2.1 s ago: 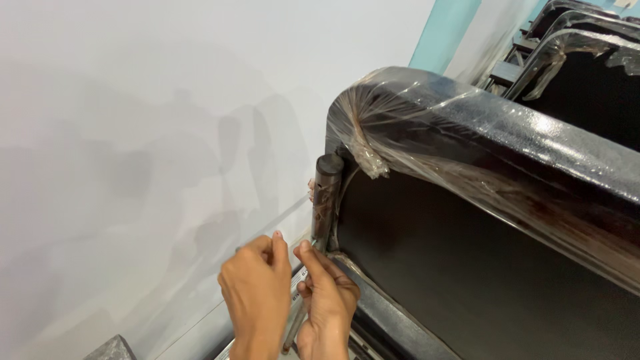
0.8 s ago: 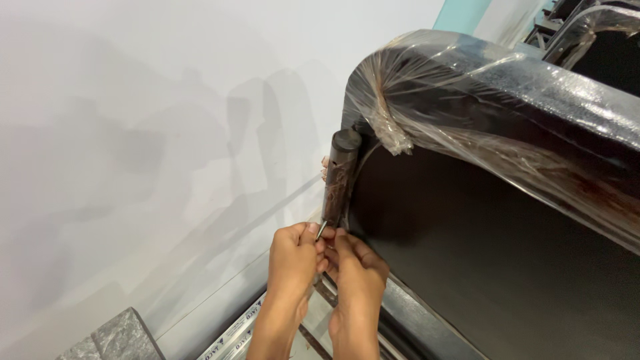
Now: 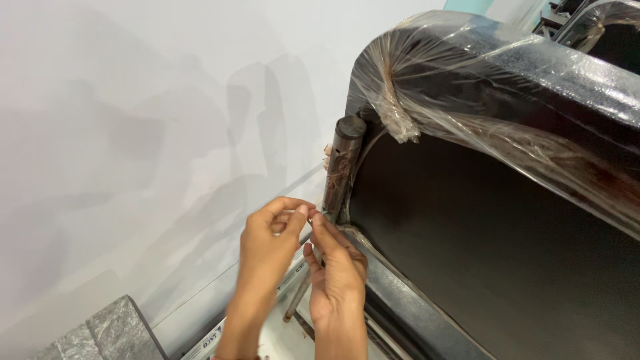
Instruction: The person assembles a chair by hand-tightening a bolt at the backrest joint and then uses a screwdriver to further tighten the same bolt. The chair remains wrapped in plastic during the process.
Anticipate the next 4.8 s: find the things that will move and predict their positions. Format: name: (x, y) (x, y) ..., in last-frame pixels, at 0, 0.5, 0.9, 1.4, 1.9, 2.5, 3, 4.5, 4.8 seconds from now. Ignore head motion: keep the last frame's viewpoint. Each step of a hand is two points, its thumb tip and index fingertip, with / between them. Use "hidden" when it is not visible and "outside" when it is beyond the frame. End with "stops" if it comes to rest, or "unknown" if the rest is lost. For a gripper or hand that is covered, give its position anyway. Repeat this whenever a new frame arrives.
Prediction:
silver bolt: (310, 220) (312, 226) (317, 223) (323, 220) (303, 219) (316, 200) (327, 181) (333, 162) (336, 160)
left hand: (306, 205)/(313, 206) (309, 229)/(314, 207) (305, 224)/(310, 212) (311, 224)/(315, 238) (291, 214)/(294, 236) (302, 193)/(307, 201) (314, 188)/(320, 180) (323, 173)/(324, 151) (332, 162)/(329, 149)
right hand: (318, 218)/(316, 216) (322, 221)/(323, 220) (318, 221)/(315, 219) (345, 237)/(335, 231) (325, 219)/(309, 219) (325, 211)/(326, 206) (353, 218)/(337, 227) (326, 217)/(333, 219) (317, 220)/(326, 220)

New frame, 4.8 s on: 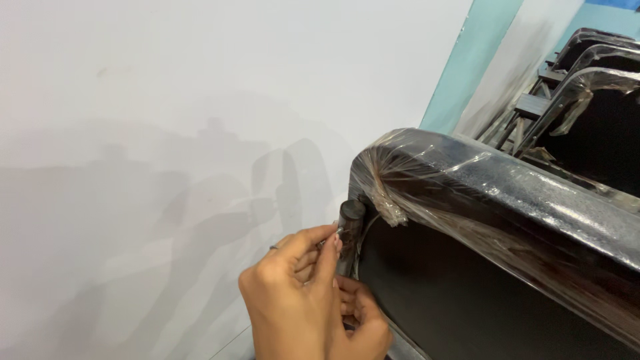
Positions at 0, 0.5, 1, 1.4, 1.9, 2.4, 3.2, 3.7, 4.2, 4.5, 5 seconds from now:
silver bolt: (339, 231) (337, 228) (342, 227) (339, 233) (345, 236) (347, 237) outside outside outside outside outside
left hand: (335, 234)/(332, 220) (330, 236)/(328, 221) (334, 238)/(333, 225) (340, 233)/(329, 199) (334, 247)/(341, 215) (341, 238)/(330, 219) (129, 202)/(157, 232) outside outside outside outside
right hand: (327, 279)/(336, 277) (332, 278)/(339, 276) (340, 276)/(346, 278) (334, 282)/(340, 273) (329, 284)/(336, 281) (343, 288)/(347, 278) outside unknown

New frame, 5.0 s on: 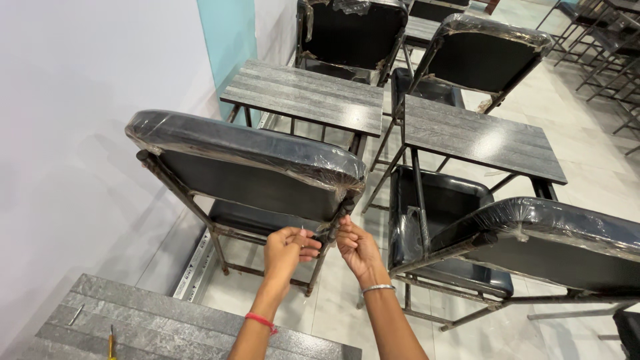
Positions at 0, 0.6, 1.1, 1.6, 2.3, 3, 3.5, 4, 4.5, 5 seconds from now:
silver bolt: (302, 230) (301, 241) (310, 240) (309, 242) (306, 249) (315, 260) (318, 265) (314, 268) (306, 269) (312, 271)
left hand: (303, 230)/(311, 234) (303, 241)/(311, 245) (311, 241)/(316, 244) (310, 245)/(316, 248) (309, 249)/(315, 252) (319, 263)/(323, 265) (321, 268)/(326, 269) (317, 270)/(323, 272) (308, 271)/(316, 272) (313, 271)/(322, 274)
right hand: (349, 220)/(343, 229) (342, 211)/(338, 214) (334, 214)/(334, 219) (342, 218)/(336, 216) (345, 216)/(332, 215) (331, 212)/(325, 215) (334, 215)/(327, 213) (332, 211)/(333, 218) (342, 215)/(333, 213) (338, 215)/(333, 215)

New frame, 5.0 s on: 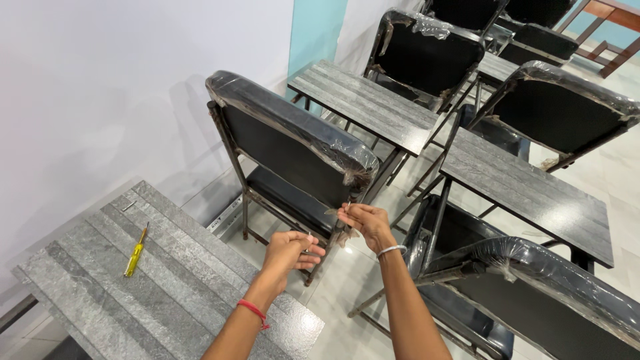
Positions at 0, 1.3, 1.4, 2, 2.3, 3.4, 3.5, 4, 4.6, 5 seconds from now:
silver bolt: (309, 236) (298, 236) (298, 237) (235, 262) (215, 283) (224, 272) (227, 272) (296, 245) (339, 227) (348, 211)
silver bolt: (347, 207) hidden hidden hidden (226, 303) (235, 299) stops
left hand: (310, 236)/(316, 242) (299, 237)/(305, 243) (299, 238)/(305, 243) (239, 263)/(238, 264) (212, 277)/(216, 277) (225, 274)/(226, 272) (227, 274)/(228, 271) (292, 250)/(294, 246) (337, 230)/(338, 230) (348, 216)/(348, 214)
right hand: (349, 207)/(345, 206) (347, 205)/(342, 205) (339, 209)/(340, 211) (244, 294)/(252, 285) (227, 306)/(235, 300) (240, 283)/(244, 284) (245, 278)/(249, 282) (376, 190)/(386, 192) (357, 208)/(380, 161) (355, 205)/(378, 162)

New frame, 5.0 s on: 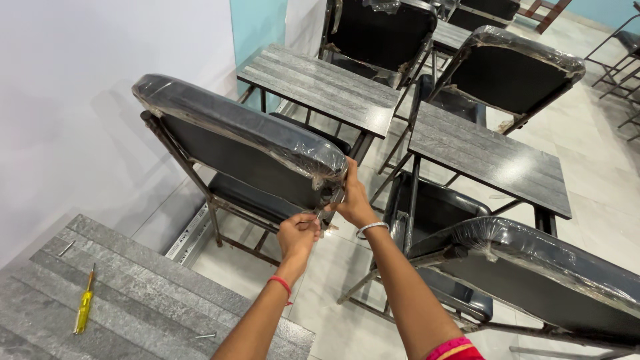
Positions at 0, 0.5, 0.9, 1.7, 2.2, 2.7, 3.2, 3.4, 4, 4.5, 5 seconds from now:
left hand: (317, 221)/(317, 219) (321, 215)/(320, 212) (320, 212)/(319, 209) (325, 212)/(317, 210) (326, 212)/(313, 205) (314, 214)/(317, 209) stops

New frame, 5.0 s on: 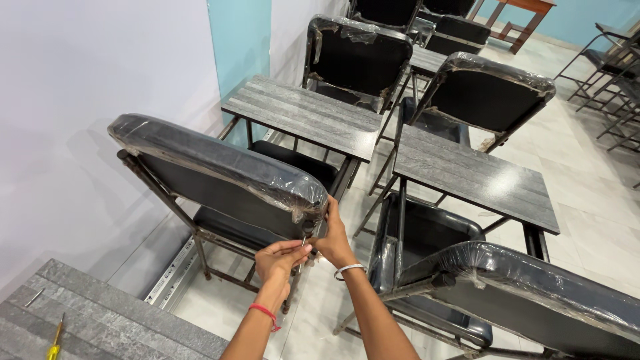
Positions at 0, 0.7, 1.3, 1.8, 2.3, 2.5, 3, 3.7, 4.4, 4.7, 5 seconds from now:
left hand: (308, 248)/(300, 242) (300, 243)/(298, 240) (302, 245)/(302, 242) (300, 243)/(301, 242) (297, 232)/(301, 228) (296, 232)/(300, 229) (296, 234)/(301, 228) stops
right hand: (304, 241)/(320, 194) (318, 243)/(319, 195) (324, 241)/(335, 226) (300, 248)/(300, 251) (307, 243)/(297, 246) (301, 246)/(305, 245) (304, 244)/(306, 244) (309, 244)/(303, 247) (302, 242)/(303, 244) stops

